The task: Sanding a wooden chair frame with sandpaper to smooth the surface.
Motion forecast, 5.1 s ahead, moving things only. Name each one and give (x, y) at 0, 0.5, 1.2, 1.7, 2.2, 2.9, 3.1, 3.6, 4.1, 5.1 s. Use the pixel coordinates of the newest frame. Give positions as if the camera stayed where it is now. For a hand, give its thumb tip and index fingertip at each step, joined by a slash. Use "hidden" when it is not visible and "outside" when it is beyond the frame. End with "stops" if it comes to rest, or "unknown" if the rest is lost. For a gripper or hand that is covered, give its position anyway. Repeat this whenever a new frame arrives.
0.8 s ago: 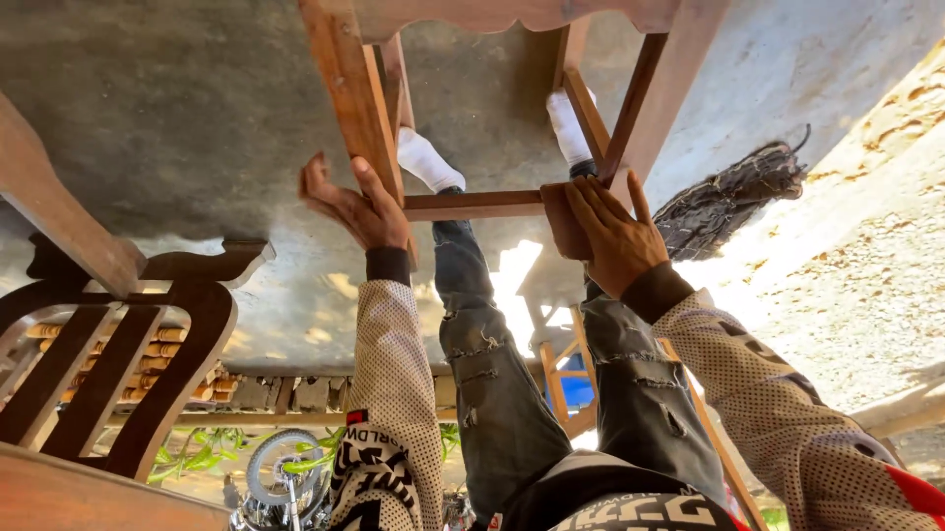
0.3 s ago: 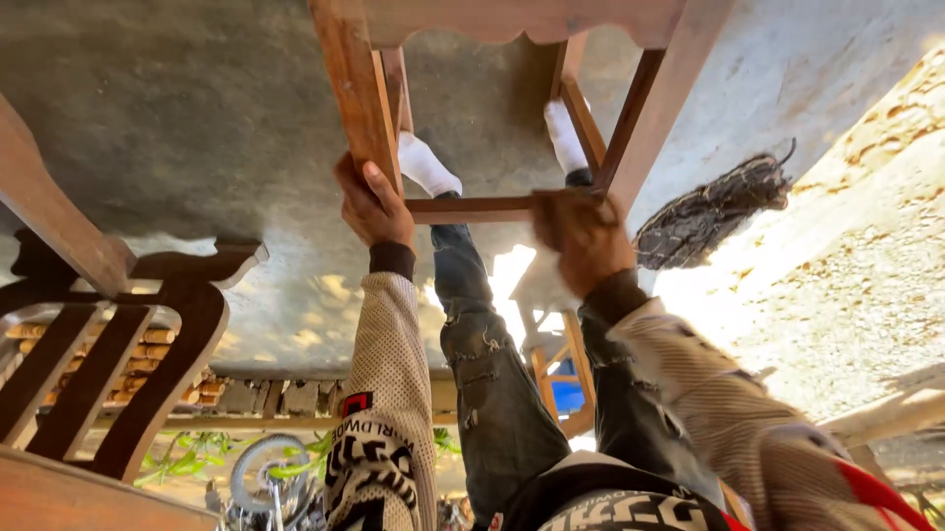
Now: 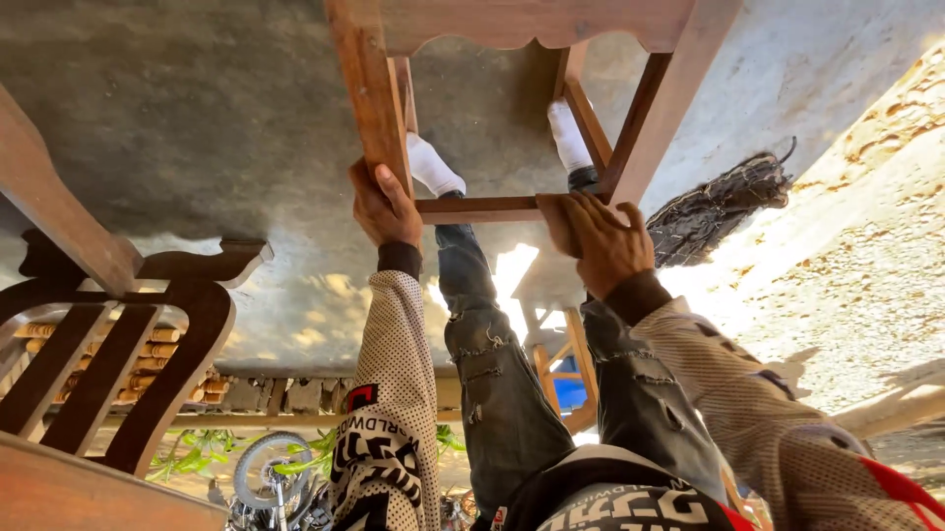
brown sandpaper block: (560, 223) (521, 214) (542, 210) (481, 230) (595, 251) (574, 200) (560, 199) (559, 187) (560, 190) (557, 200)
left hand: (381, 169)/(380, 163) (382, 167)/(380, 162) (382, 167)/(377, 160) (381, 165)/(380, 163) (586, 312)/(524, 230) (547, 224)/(583, 191) (542, 224)/(574, 203) (572, 217)/(600, 194) (566, 213)/(592, 199) (572, 223)/(593, 214)
right hand: (588, 249)/(563, 194) (528, 207)/(508, 190) (570, 221)/(556, 196) (510, 252)/(482, 204) (592, 279)/(597, 235) (674, 238)/(693, 199) (653, 238)/(665, 202) (674, 141)/(662, 109) (664, 149)/(656, 120) (687, 152)/(634, 156)

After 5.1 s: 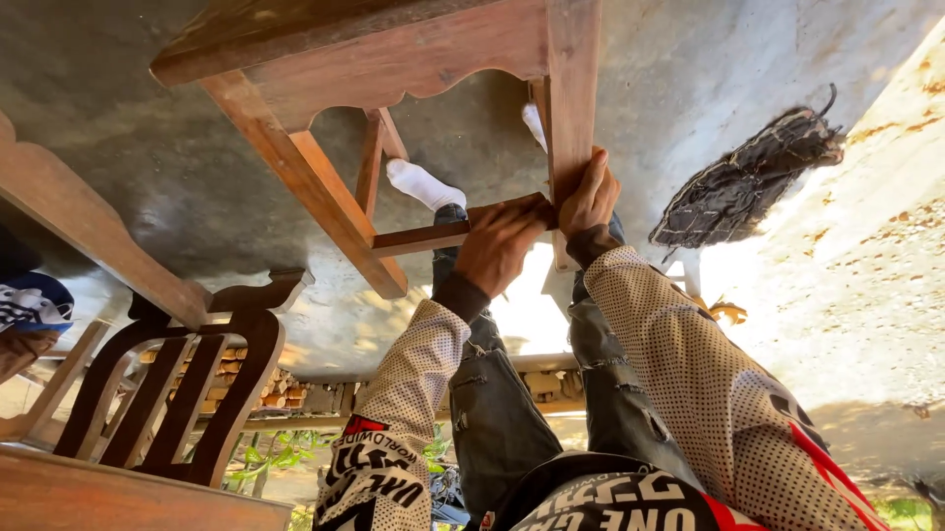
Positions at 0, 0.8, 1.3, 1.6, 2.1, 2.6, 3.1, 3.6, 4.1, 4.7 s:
brown sandpaper block: (509, 212) (505, 206) (478, 212) (497, 207) (476, 208) (513, 205) (469, 213) (500, 217) (498, 220) (498, 253)
left hand: (528, 233)/(549, 221) (527, 234)/(548, 218) (481, 237)/(506, 215) (508, 233)/(534, 215) (491, 230)/(516, 219) (531, 229)/(550, 222) (488, 230)/(510, 213) (533, 240)/(540, 214) (514, 248)/(539, 220) (507, 270)/(513, 245)
right hand: (606, 156)/(566, 162) (617, 143)/(570, 147) (614, 145)/(576, 164) (613, 143)/(575, 161) (613, 149)/(579, 169) (604, 143)/(576, 160) (611, 149)/(581, 136) (611, 148)/(581, 136) (603, 146)/(589, 137) (619, 182)/(606, 152)

